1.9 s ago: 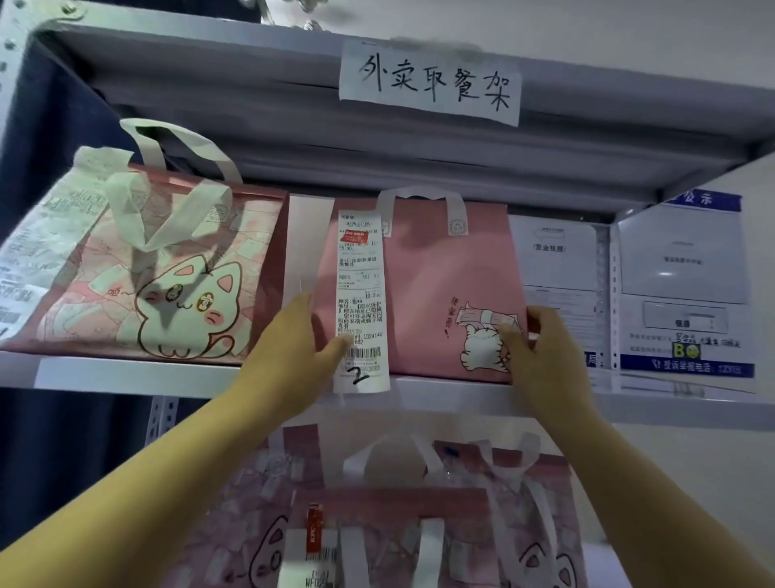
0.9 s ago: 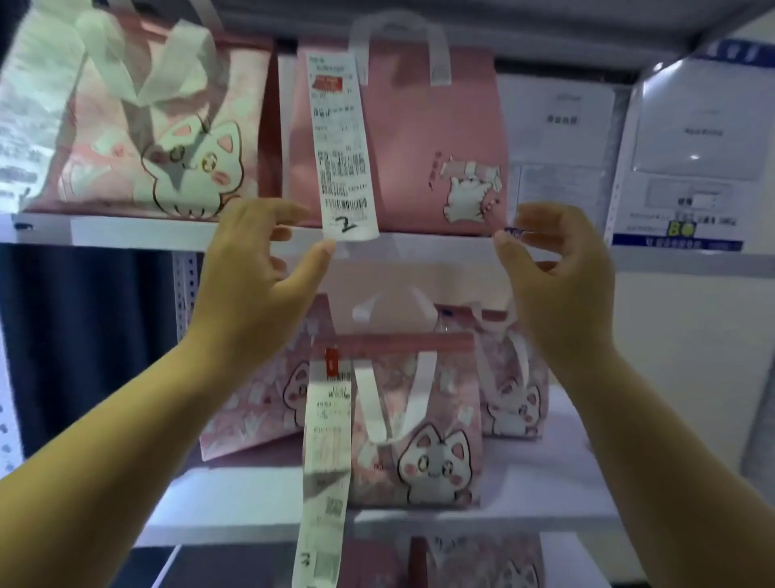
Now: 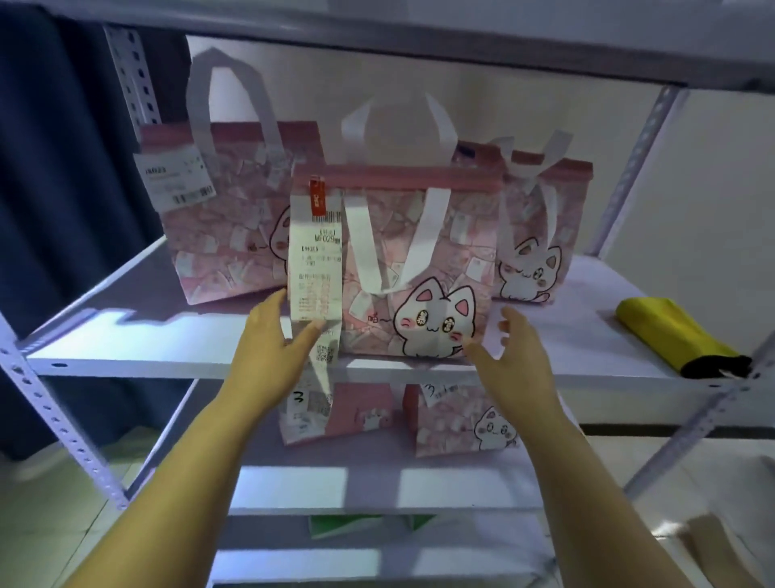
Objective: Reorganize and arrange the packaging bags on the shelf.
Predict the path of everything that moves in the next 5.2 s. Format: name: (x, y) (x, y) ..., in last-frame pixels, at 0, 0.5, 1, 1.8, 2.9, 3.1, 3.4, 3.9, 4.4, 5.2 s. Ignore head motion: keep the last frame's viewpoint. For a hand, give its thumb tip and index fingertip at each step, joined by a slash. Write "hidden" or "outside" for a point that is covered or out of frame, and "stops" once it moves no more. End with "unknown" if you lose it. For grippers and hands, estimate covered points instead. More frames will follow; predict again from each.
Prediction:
pink cat bag with long receipt marked 3: (395, 263) (426, 272) (548, 374) hidden outside outside outside outside outside hidden
left hand: (321, 317)/(301, 286) (330, 329)/(329, 296) (312, 513)/(284, 422) unknown
right hand: (464, 336)/(503, 305) (484, 346)/(502, 323) (640, 503)/(669, 450) unknown

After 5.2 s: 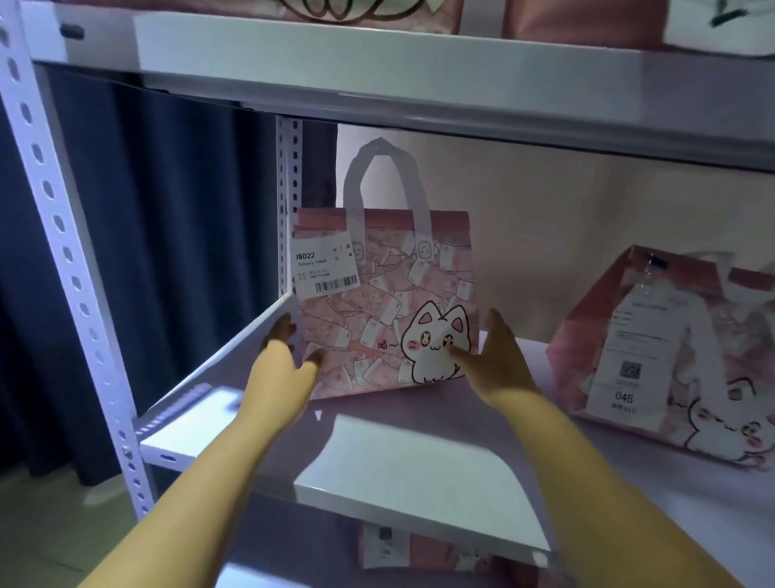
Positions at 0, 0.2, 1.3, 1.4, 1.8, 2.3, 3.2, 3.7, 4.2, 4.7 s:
pink cat bag with J8022 label: (385, 303) (382, 302) hidden hidden outside outside outside outside outside outside
right hand: (448, 347)/(481, 317) (449, 344)/(466, 325) outside outside outside outside outside outside outside outside

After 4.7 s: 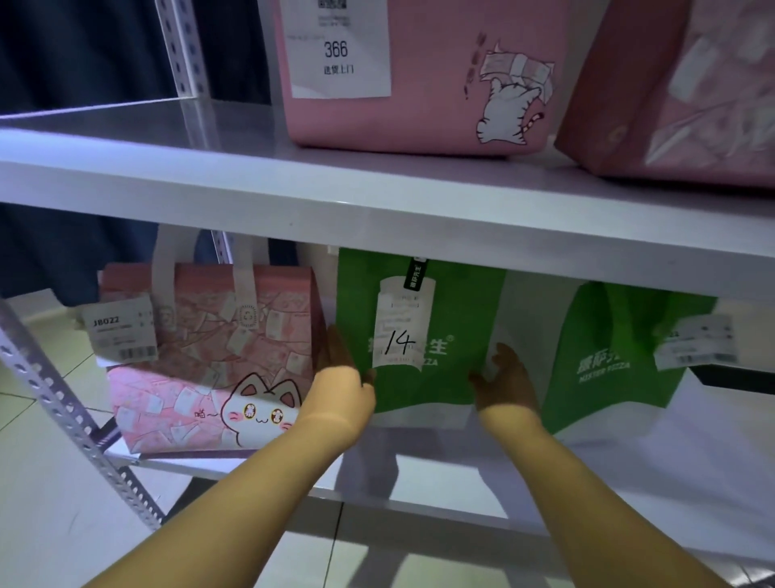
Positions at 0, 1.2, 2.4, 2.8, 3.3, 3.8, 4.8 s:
green pizza bag marked 14: (418, 337) outside hidden hidden hidden hidden outside
left hand: (358, 380)/(351, 386) outside unknown
right hand: (469, 371)/(489, 348) outside unknown

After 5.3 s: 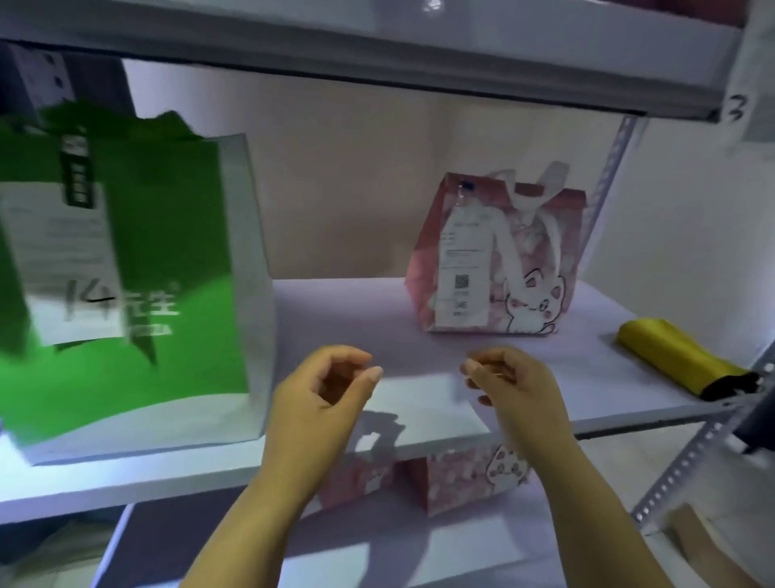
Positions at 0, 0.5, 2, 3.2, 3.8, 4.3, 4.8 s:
pink cat bag with receipt 046: (499, 255) (499, 255) (575, 295) (582, 297) stops
pink cat bag marked 34: (470, 479) (470, 479) (470, 479) (470, 479) (468, 445) (501, 520) outside
left hand: (378, 369)/(372, 360) (452, 306)/(418, 282) (525, 371)/(510, 362) (451, 516)/(446, 512) (443, 493)/(430, 475) outside outside
right hand: (467, 361)/(467, 359) (552, 312)/(580, 297) (686, 369)/(691, 357) (566, 511)/(568, 509) (524, 476)/(522, 457) (584, 551)/(584, 547) outside

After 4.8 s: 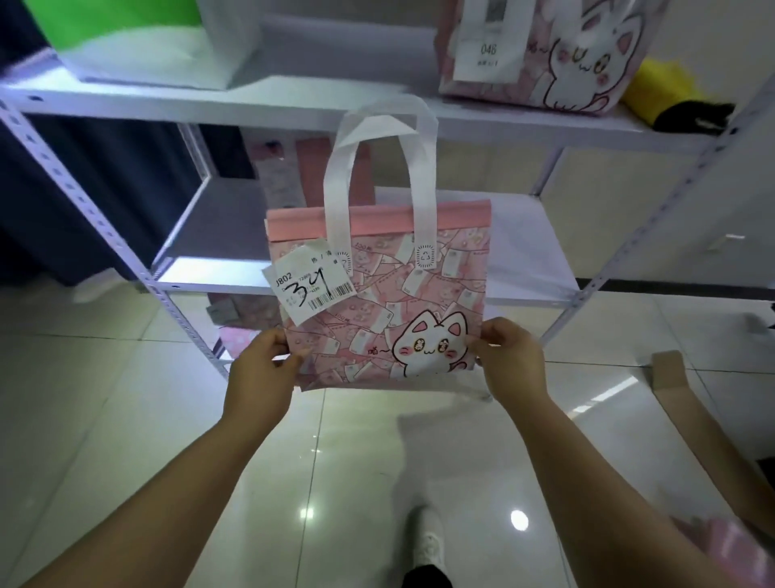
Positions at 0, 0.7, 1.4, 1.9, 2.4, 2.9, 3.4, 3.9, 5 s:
pink cat bag marked 34: (381, 297) (322, 54) (352, 29) (365, 28) (376, 36) (376, 36) (376, 36) (376, 36) hidden
plain pink bag with receipt 366: (309, 172) (309, 172) (309, 172) (309, 172) (309, 172) (309, 172) (309, 172) (326, 199) (299, 226)
left hand: (305, 347)/(303, 341) (156, 123)/(143, 104) (239, 22)/(233, 10) (249, 12)/(248, 5) (240, 10)/outside (258, 157)/(248, 142) (270, 236)/(266, 231) (284, 239)/(277, 218) (207, 270)/(200, 253)
right hand: (469, 336)/(468, 337) (455, 126)/(451, 120) (452, 47)/(444, 34) (444, 43)/(450, 30) outside (369, 155)/(366, 148) (367, 223)/(365, 222) (362, 233)/(381, 211) (310, 268)/(317, 257)

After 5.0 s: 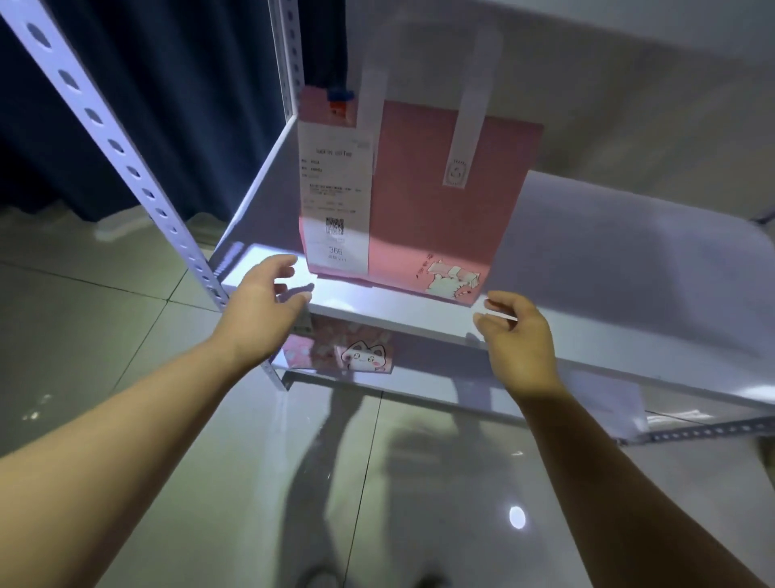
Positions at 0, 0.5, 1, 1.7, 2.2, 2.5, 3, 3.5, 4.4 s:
pink cat bag with J8022 label: (341, 347) (341, 347) (341, 347) (339, 333) (369, 327) stops
green Mister Pizza bag with small label: (548, 366) (548, 366) (548, 366) (548, 366) (548, 366) (548, 366) (548, 366) (548, 366) (561, 336)
left hand: (308, 287)/(296, 253) (348, 411)/(348, 402) (352, 420)/(349, 413) (308, 364)/(281, 352) (329, 357)/(322, 343) (333, 357)/(326, 346) (337, 373)/(321, 354) (453, 415)/(445, 401) (521, 380)/(525, 363)
right hand: (479, 312)/(488, 291) (459, 423)/(462, 436) (431, 423)/(428, 424) (385, 369)/(400, 349) (400, 369)/(406, 361) (402, 375)/(408, 365) (418, 390)/(423, 374) (516, 437)/(516, 435) (570, 375)/(598, 361)

